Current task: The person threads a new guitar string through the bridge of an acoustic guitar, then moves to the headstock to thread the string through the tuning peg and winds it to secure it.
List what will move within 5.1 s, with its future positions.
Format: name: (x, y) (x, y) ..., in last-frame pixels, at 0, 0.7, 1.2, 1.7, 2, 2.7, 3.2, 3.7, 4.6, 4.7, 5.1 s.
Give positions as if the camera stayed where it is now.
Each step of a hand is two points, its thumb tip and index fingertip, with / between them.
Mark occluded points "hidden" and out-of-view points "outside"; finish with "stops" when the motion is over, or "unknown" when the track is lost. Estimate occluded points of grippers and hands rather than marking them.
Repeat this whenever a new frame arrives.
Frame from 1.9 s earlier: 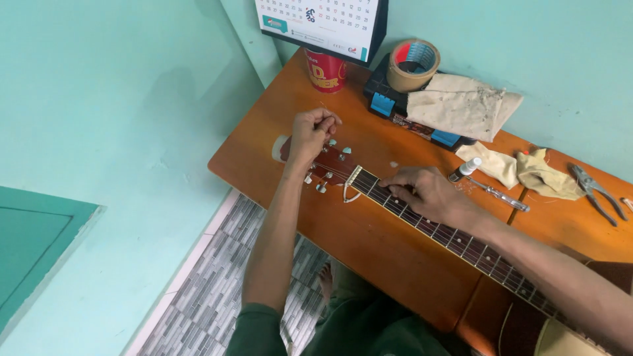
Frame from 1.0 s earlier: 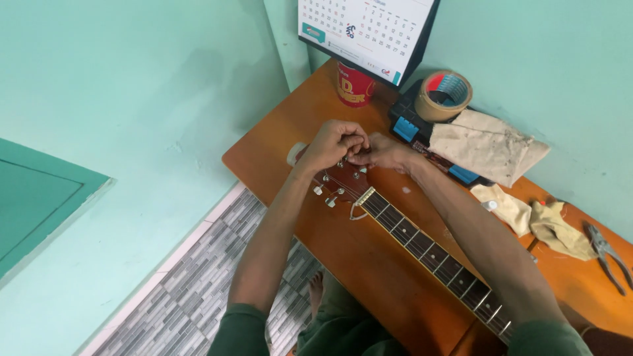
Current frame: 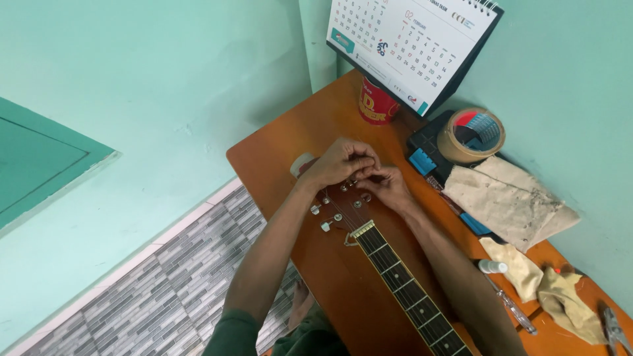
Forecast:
thin metal guitar string: (360, 202) (364, 202) (359, 204) (360, 213) (351, 227) (336, 234) stops
left hand: (377, 159)/(378, 169) (386, 166)/(389, 175) (388, 169)/(392, 178) (381, 191)/(386, 204) (343, 221)/(354, 228) (325, 220)/(331, 233) stops

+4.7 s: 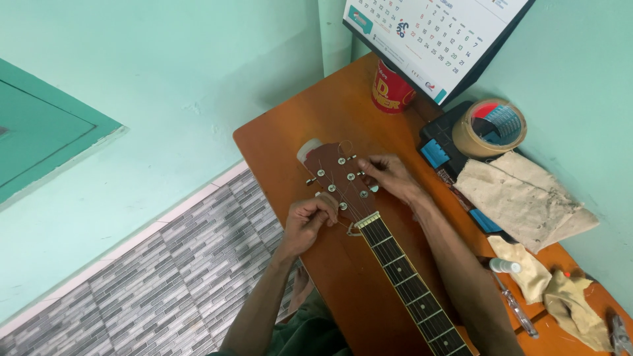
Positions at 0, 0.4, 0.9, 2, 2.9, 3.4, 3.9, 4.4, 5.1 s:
right hand: (362, 164)/(362, 171) (361, 166)/(362, 175) (366, 168)/(361, 172) (361, 164)/(362, 179) (362, 167)/(363, 176) (362, 166)/(361, 174) (364, 169)/(361, 175) (366, 199)/(354, 164) (358, 221)/(347, 165)

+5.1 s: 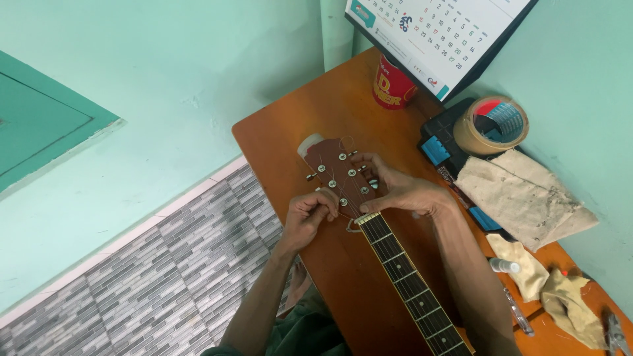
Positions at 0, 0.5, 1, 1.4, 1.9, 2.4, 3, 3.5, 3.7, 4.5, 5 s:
thin metal guitar string: (345, 217) (345, 217) (345, 216) (345, 216) (332, 161) (347, 146) (350, 165) (342, 162) (342, 159) stops
left hand: (333, 203)/(337, 217) (334, 205)/(337, 218) (333, 203)/(336, 217) (334, 204)/(338, 218) (320, 158)/(332, 159) (345, 141)/(352, 142) (341, 161)/(348, 150) (343, 164)/(347, 157) (345, 164)/(348, 159) (338, 159)/(341, 153) (338, 161)/(343, 156)
right hand: (357, 219)/(348, 162) (361, 223)/(347, 167) (366, 153)/(368, 168) (359, 172)/(361, 169) (359, 173)/(357, 169) (371, 144)/(356, 137) (365, 163)/(358, 174) (334, 176)/(341, 165) (333, 162)/(343, 154) (335, 160)/(347, 134) (348, 163)/(335, 149)

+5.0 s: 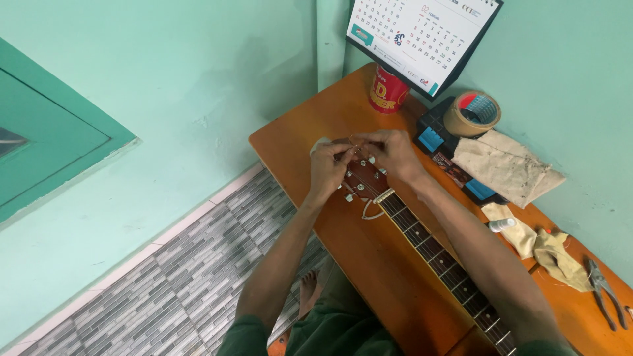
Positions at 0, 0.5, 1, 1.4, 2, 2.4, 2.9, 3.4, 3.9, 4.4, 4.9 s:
left hand: (355, 150)/(358, 146) (358, 151)/(359, 147) (357, 148)/(360, 146) (357, 149)/(360, 147) (365, 150)/(367, 149) (360, 151)/(366, 148) (359, 154)/(362, 148) (359, 152)/(360, 149) (359, 152)/(358, 146) (360, 153)/(359, 148) (368, 161)/(364, 149)
right hand: (366, 150)/(354, 138) (359, 153)/(354, 143) (373, 137)/(371, 134) (377, 142)/(373, 135) (365, 149)/(366, 146) (367, 153)/(367, 150) (377, 143)/(374, 144) (369, 142)/(369, 136) (365, 153)/(366, 145) (368, 159)/(366, 152) (367, 147)/(367, 144)

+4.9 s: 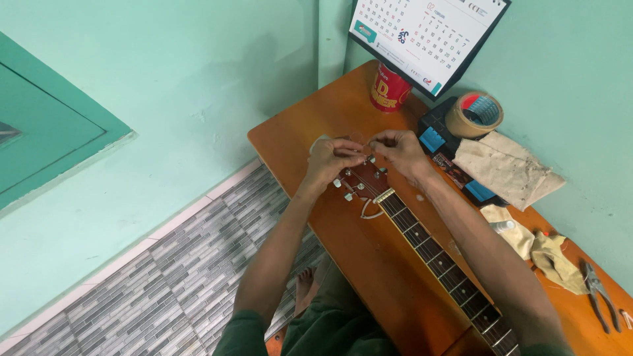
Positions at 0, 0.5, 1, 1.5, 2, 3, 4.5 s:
left hand: (368, 159)/(365, 147) (366, 147)/(363, 145) (366, 148)/(365, 148) (370, 150)/(371, 149) (370, 150)/(369, 138) (356, 154)/(359, 149) (358, 152)/(357, 150)
right hand: (368, 145)/(367, 142) (363, 154)/(362, 145) (372, 158)/(368, 148) (382, 160)/(377, 151) (364, 158)/(364, 150) (375, 150)/(371, 143) (366, 160)/(362, 146)

